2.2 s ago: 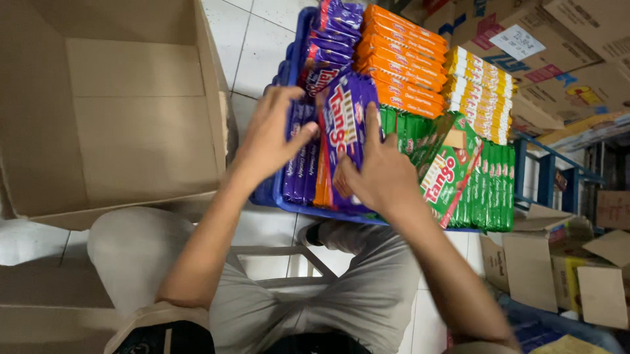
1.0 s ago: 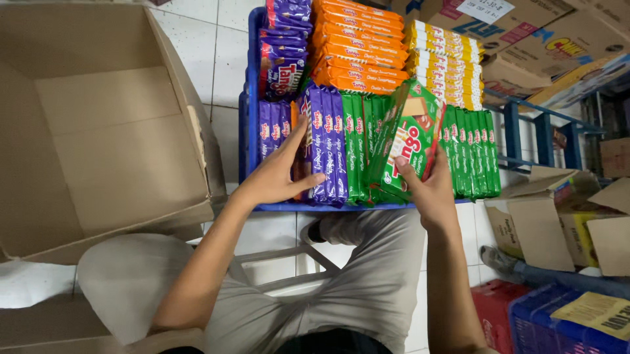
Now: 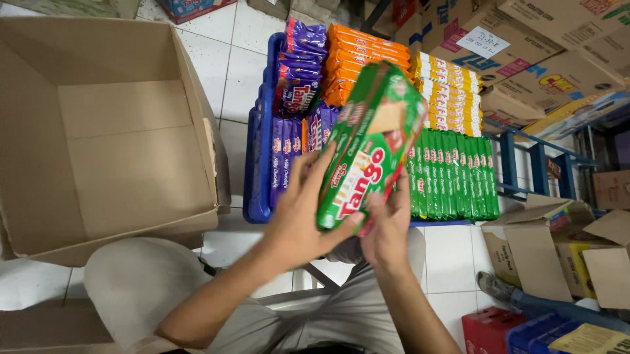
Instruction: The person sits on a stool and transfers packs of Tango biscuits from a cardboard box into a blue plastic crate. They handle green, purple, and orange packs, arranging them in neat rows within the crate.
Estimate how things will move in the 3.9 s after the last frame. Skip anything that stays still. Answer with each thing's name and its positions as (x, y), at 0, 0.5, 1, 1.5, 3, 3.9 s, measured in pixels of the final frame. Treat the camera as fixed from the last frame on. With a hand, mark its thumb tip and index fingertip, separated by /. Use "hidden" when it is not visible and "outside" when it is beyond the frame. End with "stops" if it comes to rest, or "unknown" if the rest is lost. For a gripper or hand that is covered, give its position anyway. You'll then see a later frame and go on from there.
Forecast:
bunch of green Tango packs: (370, 148) (290, 237) (304, 149) (299, 154) stops
large empty cardboard box: (113, 138) (113, 138) (113, 138) (113, 138) (96, 160) outside
left hand: (362, 225)/(330, 146) (235, 233)/(271, 173) (299, 165)/(288, 131) (299, 178)/(282, 149) (31, 234)/outside outside
right hand: (391, 195)/(395, 161) (363, 225)/(332, 227) (308, 197)/(317, 166) (418, 213)/(414, 181) (213, 226)/(221, 199) (137, 230)/(141, 194)

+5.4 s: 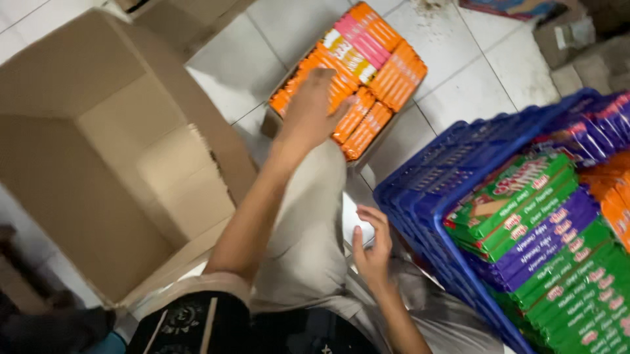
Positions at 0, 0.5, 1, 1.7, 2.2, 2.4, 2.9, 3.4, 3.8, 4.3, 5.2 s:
bunch of orange Tango packs: (354, 114) (355, 111) (358, 112) (419, 79) (557, 181) (567, 222) outside outside stops
bunch of orange Tango packs: (369, 131) (369, 131) (369, 131) (369, 131) (369, 131) (369, 129) (367, 126) (366, 124) (386, 126) (533, 142) (591, 247)
left hand: (351, 105)/(336, 83) (349, 132)/(349, 118) (362, 131)/(350, 108) (421, 91)/(394, 74) (525, 177)/(542, 147) (497, 126)/(509, 108) (368, 145)/(368, 120) (364, 152)/(371, 125) (407, 131)/(390, 96) (493, 141)/(524, 95) (391, 130)/(384, 111)
right hand: (359, 232)/(358, 224) (409, 249)/(412, 236) unknown

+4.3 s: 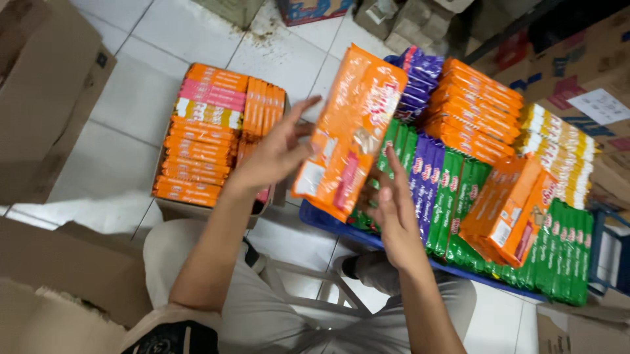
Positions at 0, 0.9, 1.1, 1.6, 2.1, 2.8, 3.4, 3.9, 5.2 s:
bunch of orange Tango packs: (349, 133) (444, 181) (461, 183) stops
bunch of orange Tango packs: (257, 106) (257, 106) (257, 106) (257, 106) (255, 110) (256, 107) (307, 92) (399, 149) (412, 174)
left hand: (319, 150)/(320, 102) (276, 161)/(262, 149) (271, 160)/(259, 139) (252, 154)/(255, 125) (257, 147)/(253, 136) (269, 129)/(238, 113) (254, 101)/(240, 86) (372, 197)/(369, 165) (274, 147)/(264, 140)
right hand: (386, 194)/(389, 156) (453, 226)/(474, 203) (470, 258)/(499, 229) (372, 295)/(371, 286) (369, 288)/(368, 279) (365, 286)/(362, 280) (324, 175)/(340, 145) (405, 188)/(434, 163) (398, 216)/(413, 188)

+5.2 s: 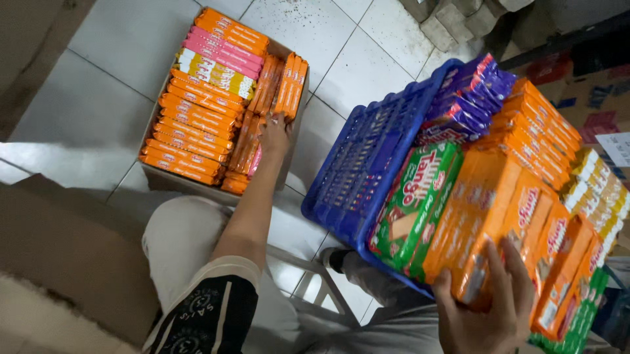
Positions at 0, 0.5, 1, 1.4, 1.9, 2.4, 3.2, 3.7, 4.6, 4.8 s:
bunch of orange Tango packs: (482, 226) (518, 232) stops
bunch of orange Tango packs: (290, 87) (292, 82) (286, 77) (391, 57) (468, 188) (484, 209) stops
bunch of orange Tango packs: (182, 162) (182, 162) (182, 162) (182, 162) (182, 162) (182, 162) (182, 162) (175, 154) (213, 157) (293, 167)
left hand: (293, 128)/(283, 117) (300, 118)/(295, 98) (295, 78)/(276, 71) (357, 106)/(350, 59) (448, 238)/(450, 195) (467, 257)/(469, 204) (280, 136)/(256, 111) (211, 163)/(181, 143) (243, 170)/(226, 148) (294, 191)/(287, 158)
right hand: (455, 273)/(490, 252) (528, 301)/(524, 286) unknown

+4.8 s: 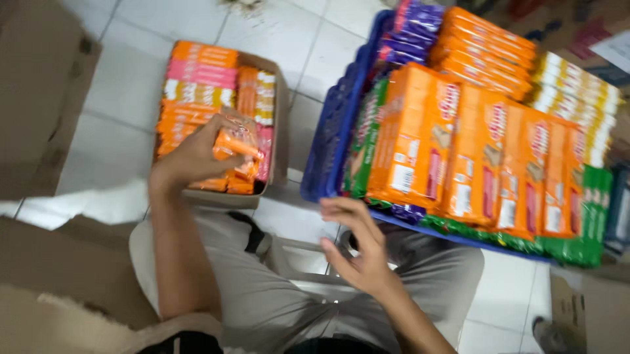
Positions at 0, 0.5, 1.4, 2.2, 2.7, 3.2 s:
bunch of orange Tango packs: (232, 143) (385, 138) (619, 194) (602, 199) stops
left hand: (243, 164)/(235, 140) (352, 285)/(385, 188) (322, 152)/(321, 126) (267, 161)/(242, 135) (234, 165)/(196, 154) (217, 154)/(193, 145)
right hand: (323, 244)/(324, 223) (377, 222)/(406, 174) (619, 238)/(628, 227) (517, 224)/(548, 183) (456, 191)/(460, 155) (454, 199)/(452, 156)

